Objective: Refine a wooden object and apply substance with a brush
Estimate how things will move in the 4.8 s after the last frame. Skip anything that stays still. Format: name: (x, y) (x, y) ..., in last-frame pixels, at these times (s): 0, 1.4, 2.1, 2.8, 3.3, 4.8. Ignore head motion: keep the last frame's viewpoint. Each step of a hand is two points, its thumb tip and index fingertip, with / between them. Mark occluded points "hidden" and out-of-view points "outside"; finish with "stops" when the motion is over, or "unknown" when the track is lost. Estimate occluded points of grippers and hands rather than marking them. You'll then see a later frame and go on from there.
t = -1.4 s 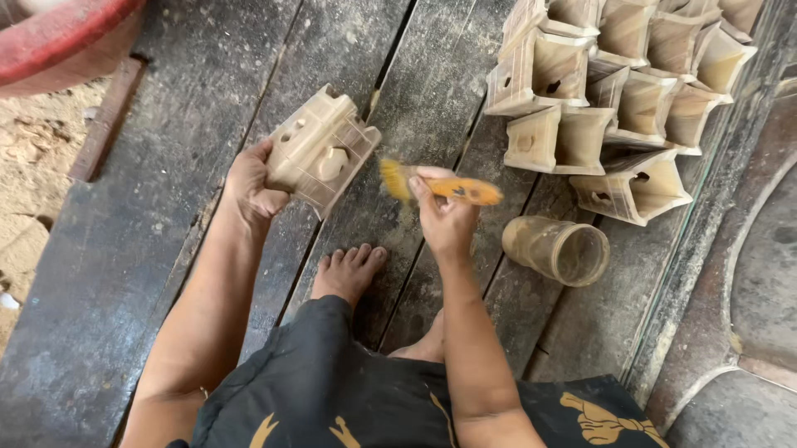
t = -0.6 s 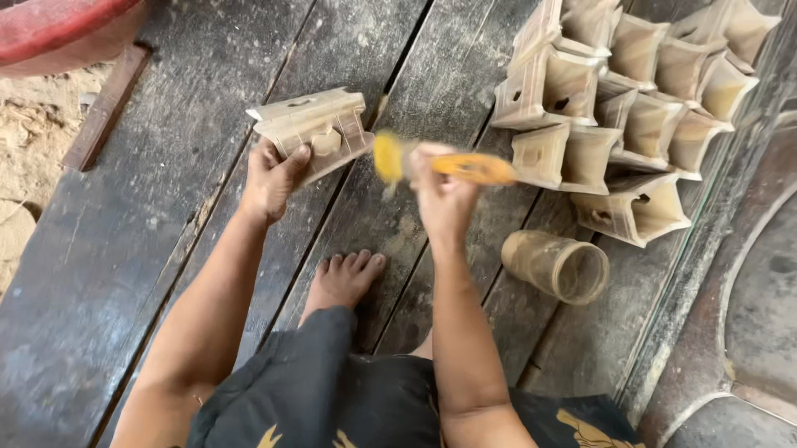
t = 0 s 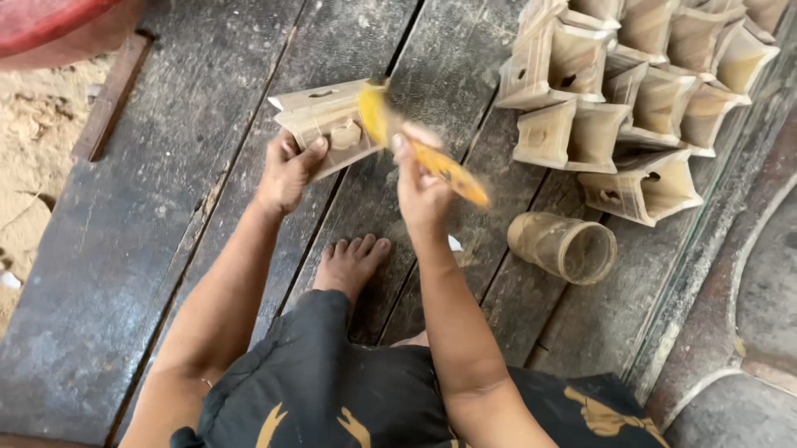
carved hollow wooden holder: (329, 127) (374, 131) (374, 131) (370, 117) (380, 122) (393, 123)
yellow paintbrush: (421, 149) (488, 182) (444, 203) (465, 188) (437, 192) (500, 231)
left hand: (330, 144)/(325, 129) (366, 151)/(376, 157) (338, 136)/(347, 140) (345, 141)/(358, 140) (303, 124)/(361, 119) (338, 122)/(378, 100)
right hand: (399, 145)/(407, 134) (467, 175)/(481, 171) (418, 200)/(435, 190) (454, 185)/(461, 172) (416, 197)/(421, 182) (475, 218)/(486, 214)

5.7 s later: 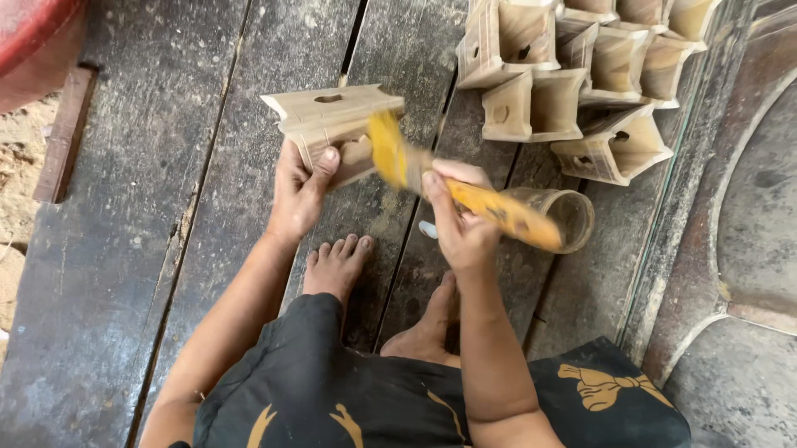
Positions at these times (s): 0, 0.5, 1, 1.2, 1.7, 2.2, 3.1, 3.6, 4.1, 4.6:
carved hollow wooden holder: (336, 131) (330, 116) (314, 126) (311, 122) (317, 123) (335, 120) (332, 121) (335, 119) (349, 129) (336, 134)
yellow paintbrush: (458, 189) (396, 210) (426, 196) (455, 187) (436, 189) (402, 214) (386, 213) (386, 208) (404, 192) (408, 186)
left hand: (336, 154)/(324, 128) (285, 142)/(301, 105) (308, 133)/(286, 104) (298, 109)/(270, 104) (279, 106)/(290, 97) (294, 102)/(307, 96) (266, 99)/(333, 99) (263, 110)/(318, 97) (269, 104)/(336, 101) (271, 114)/(314, 124)
right hand: (424, 187)/(431, 182) (374, 214)/(375, 215) (403, 197)/(406, 190) (435, 178)/(449, 170) (419, 185)/(420, 177) (385, 211)/(385, 202) (360, 212)/(364, 205) (366, 208)/(365, 197) (376, 182)/(382, 173) (386, 191)/(388, 177)

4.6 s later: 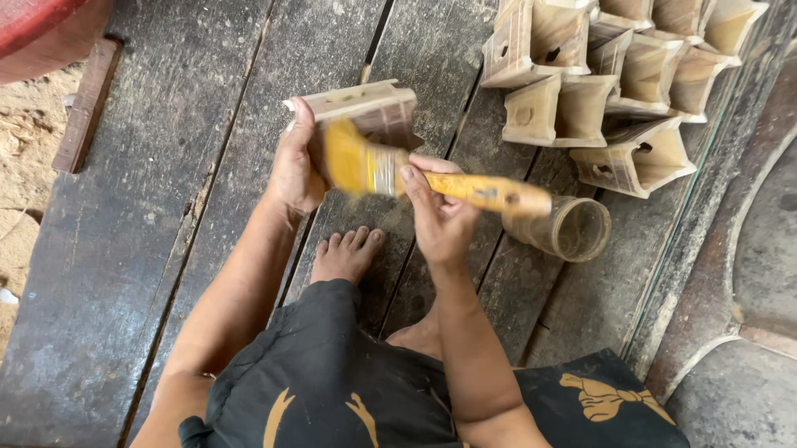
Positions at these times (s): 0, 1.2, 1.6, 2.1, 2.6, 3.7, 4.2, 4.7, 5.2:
carved hollow wooden holder: (361, 122) (341, 115) (345, 155) (311, 109) (332, 122) (286, 110) (304, 166) (329, 179) (350, 139)
yellow paintbrush: (433, 180) (493, 182) (486, 179) (508, 175) (499, 172) (392, 163) (316, 198) stops
small thin metal pick: hidden hidden hidden hidden hidden hidden hidden (468, 7) (402, 138)
left hand: (298, 97)/(339, 110) (342, 100)/(341, 96) (351, 213)/(338, 162) (340, 153)/(339, 159) (305, 96)/(330, 100) (221, 94)/(257, 93) (260, 147)/(286, 152) (271, 155)/(309, 158) (317, 109)/(340, 114)
right hand: (410, 184)/(413, 170) (471, 167)/(479, 161) (471, 171)/(470, 164) (489, 168)/(495, 160) (468, 161)/(478, 148) (379, 163)/(378, 153) (432, 63)/(433, 52) (490, 25)/(480, 20) (416, 157)/(410, 147)

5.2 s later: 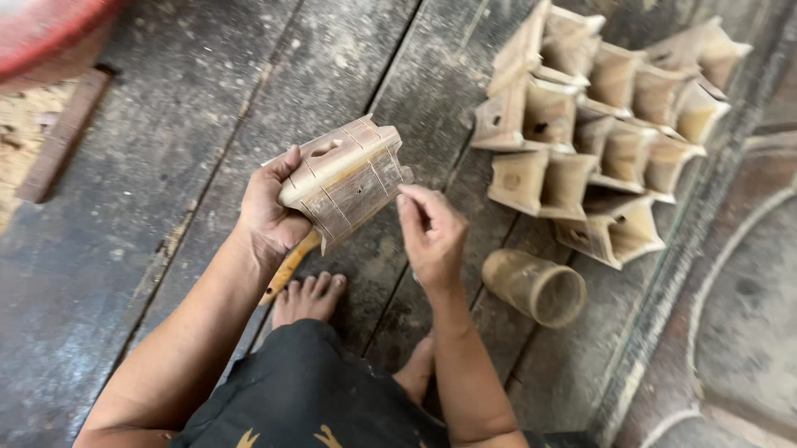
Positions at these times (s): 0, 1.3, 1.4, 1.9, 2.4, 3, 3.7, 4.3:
carved hollow wooden holder: (341, 180) (344, 161) (343, 160) (367, 164) (359, 159) (346, 173) (332, 174) (327, 179)
small thin metal pick: (394, 184) (338, 192) (344, 198) (347, 204) (349, 218) (384, 175) (394, 169) (385, 196)
left hand: (310, 150)/(333, 154) (314, 147)/(323, 149) (311, 144)/(318, 149) (336, 144)/(347, 148) (325, 142)/(336, 145) (318, 153)/(326, 157) (294, 156)/(302, 159) (291, 165)/(298, 166)
right hand: (407, 203)/(401, 193) (346, 211)/(340, 200) (358, 219)/(347, 208) (360, 224)/(354, 209) (361, 239)/(349, 234) (396, 197)/(392, 185) (407, 194)/(403, 182) (395, 215)/(388, 207)

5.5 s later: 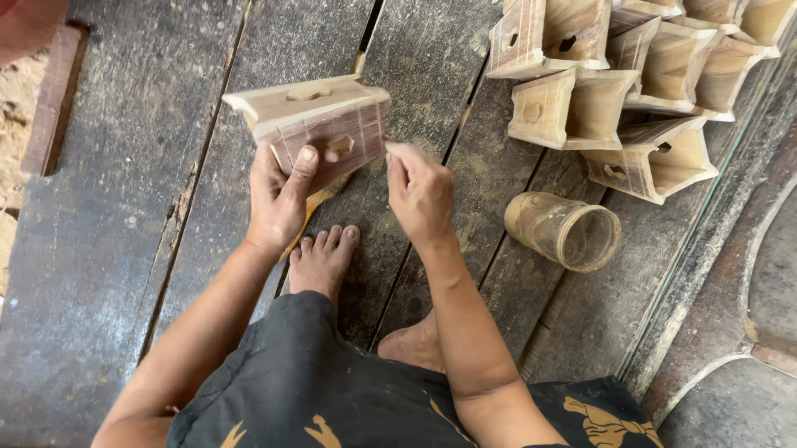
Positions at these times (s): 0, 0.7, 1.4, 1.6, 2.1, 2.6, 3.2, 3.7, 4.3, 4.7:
carved hollow wooden holder: (318, 128) (335, 132) (345, 129) (347, 129) (357, 129) (363, 126) (338, 43) (323, 98) (344, 126) (339, 117)
small thin metal pick: (384, 141) (384, 124) (363, 139) (355, 132) (367, 184) (351, 135) (366, 163) (374, 178) (383, 118) (378, 156)
left hand: (306, 152)/(305, 146) (293, 162)/(317, 151) (309, 140)/(326, 127) (313, 153)/(338, 144) (318, 131)/(341, 116) (330, 135)/(358, 108) (301, 109)/(326, 79) (240, 105)/(290, 109) (316, 130)/(323, 137) (316, 134)/(326, 143)
right hand: (395, 163)/(385, 157) (397, 149)/(391, 138) (377, 159)/(368, 150) (366, 154)/(360, 142) (376, 200)/(367, 197) (363, 157)/(358, 144) (358, 246)/(354, 231) (382, 194)/(378, 190) (398, 143)/(394, 131) (390, 176)/(381, 170)

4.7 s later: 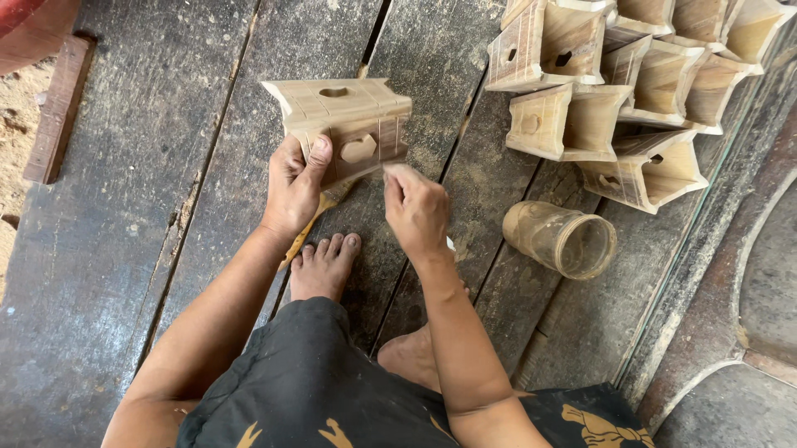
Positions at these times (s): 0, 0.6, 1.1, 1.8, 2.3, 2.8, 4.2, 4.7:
carved hollow wooden holder: (342, 127) (375, 145) (360, 111) (372, 147) (363, 140) (361, 145) (355, 125) (368, 133)
small thin metal pick: (380, 165) (370, 151) (377, 140) (389, 123) (381, 125) (356, 180) (360, 203) (355, 133)
left hand: (320, 144)/(329, 153) (340, 147)/(371, 158) (353, 168)/(355, 151) (354, 192)/(362, 197) (348, 183)/(356, 185) (333, 200)/(340, 151) (337, 115)/(370, 129) (329, 116)/(369, 151)
right hand: (391, 185)/(383, 179) (380, 171)/(373, 159) (379, 224)/(373, 225) (404, 142)/(395, 128) (397, 144)/(386, 136) (369, 197)/(359, 189) (367, 216)/(359, 216) (368, 155)/(361, 142)

